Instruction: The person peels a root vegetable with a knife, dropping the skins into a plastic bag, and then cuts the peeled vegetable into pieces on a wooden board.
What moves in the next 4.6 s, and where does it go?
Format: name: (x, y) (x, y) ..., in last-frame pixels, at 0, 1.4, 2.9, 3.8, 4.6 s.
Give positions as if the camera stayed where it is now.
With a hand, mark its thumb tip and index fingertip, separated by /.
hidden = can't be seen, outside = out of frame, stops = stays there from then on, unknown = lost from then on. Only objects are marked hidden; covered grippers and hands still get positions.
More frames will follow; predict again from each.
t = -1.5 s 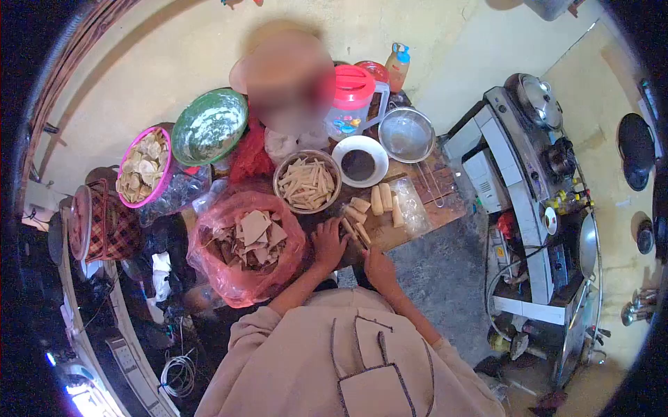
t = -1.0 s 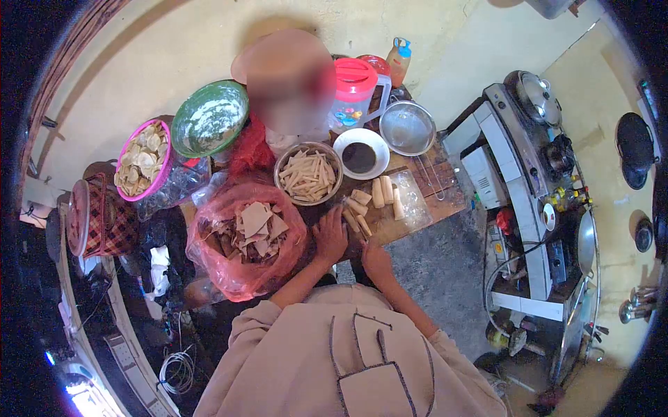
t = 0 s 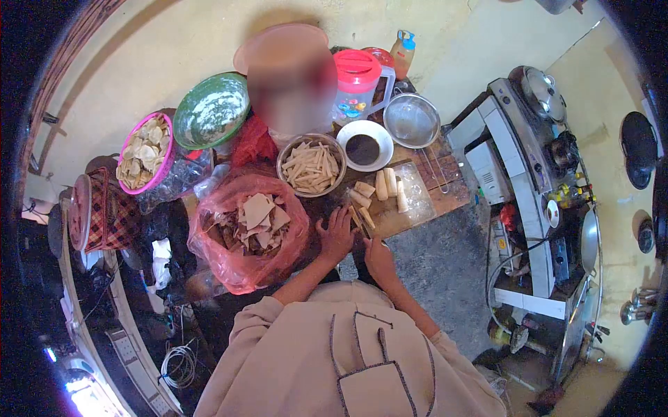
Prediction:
left hand: (357, 230)/(349, 211) (391, 211)/(387, 193) (350, 220)/(345, 208) (385, 221)/(387, 203) (386, 221)/(386, 200)

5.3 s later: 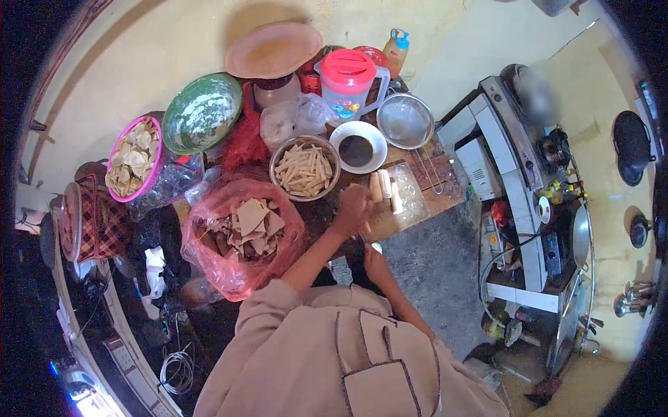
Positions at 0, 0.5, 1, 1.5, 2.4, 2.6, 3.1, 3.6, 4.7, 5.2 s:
kitchen knife: (362, 238) (361, 229) (386, 215) (385, 218) (396, 210) (395, 204) (374, 221) (364, 230) stops
left hand: (373, 207)/(370, 195) (346, 237)/(349, 229) (350, 221)/(355, 212) (355, 223)/(355, 215) (355, 209)/(351, 198) (375, 226)/(370, 217) (359, 220)/(350, 208) (351, 220)/(346, 213) (340, 219)/(336, 206) (345, 233)/(354, 215)
right hand: (367, 246)/(364, 247) (371, 243)/(370, 247) (391, 233)/(387, 238) (389, 235)/(386, 243) (404, 225)/(397, 235) (404, 221)/(399, 225) (386, 235)/(388, 235) (373, 245)/(375, 245) (369, 245)/(374, 247) (366, 246)/(370, 248)

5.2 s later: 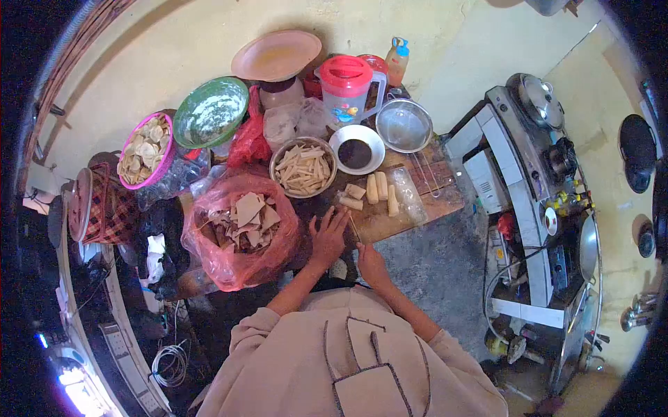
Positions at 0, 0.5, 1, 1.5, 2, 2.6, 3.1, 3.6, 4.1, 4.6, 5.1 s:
kitchen knife: (355, 230) (355, 230) (356, 230) (366, 243) (361, 243) (365, 229) (369, 226) (358, 228) (365, 238) (366, 233) (366, 229)
left hand: (338, 231)/(347, 213) (342, 231)/(350, 216) (342, 231)/(348, 218) (388, 220)/(391, 200) (380, 223)/(381, 203) (340, 221)/(340, 215) (348, 218)/(345, 208) (338, 221)/(337, 215) (379, 210)/(378, 201) (379, 215)/(376, 203) (349, 212)/(350, 203)
right hand: (359, 246)/(364, 249) (360, 242)/(364, 247) (359, 242)/(364, 248) (362, 243)/(370, 241) (360, 241)/(367, 243) (373, 239)/(377, 244) (376, 242)/(379, 248) (366, 242)/(369, 247) (366, 241)/(369, 244) (364, 243)/(368, 244) (376, 239)/(376, 245)

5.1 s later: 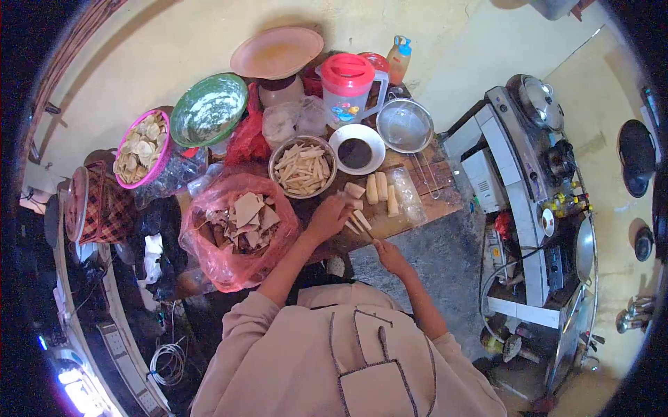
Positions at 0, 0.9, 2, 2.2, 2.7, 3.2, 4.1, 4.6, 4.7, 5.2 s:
kitchen knife: (365, 229) (381, 225) (380, 226) (383, 229) (367, 222) (353, 227) (354, 227) (359, 232) stops
peeled root vegetable chunk: (354, 203) (354, 203) (358, 205) (358, 204) (353, 215) (348, 217) (349, 219) (354, 225) (355, 226) hidden
left hand: (349, 213)/(350, 204) (354, 227)/(364, 215) (356, 208)/(352, 199) (357, 206)/(352, 198) (347, 228)/(349, 202) (346, 232)/(339, 210) (342, 227)/(349, 211) (346, 239)/(353, 221) (347, 238)/(354, 221) (356, 234)/(361, 214)
right hand: (376, 240)/(376, 245) (389, 242)/(388, 248) (388, 245)/(388, 254) (390, 248)/(389, 256) (368, 239)/(368, 242) (360, 238)/(359, 237) (357, 241)/(357, 243) (364, 247)/(367, 258) (365, 246)/(367, 259) (362, 252)/(365, 247)

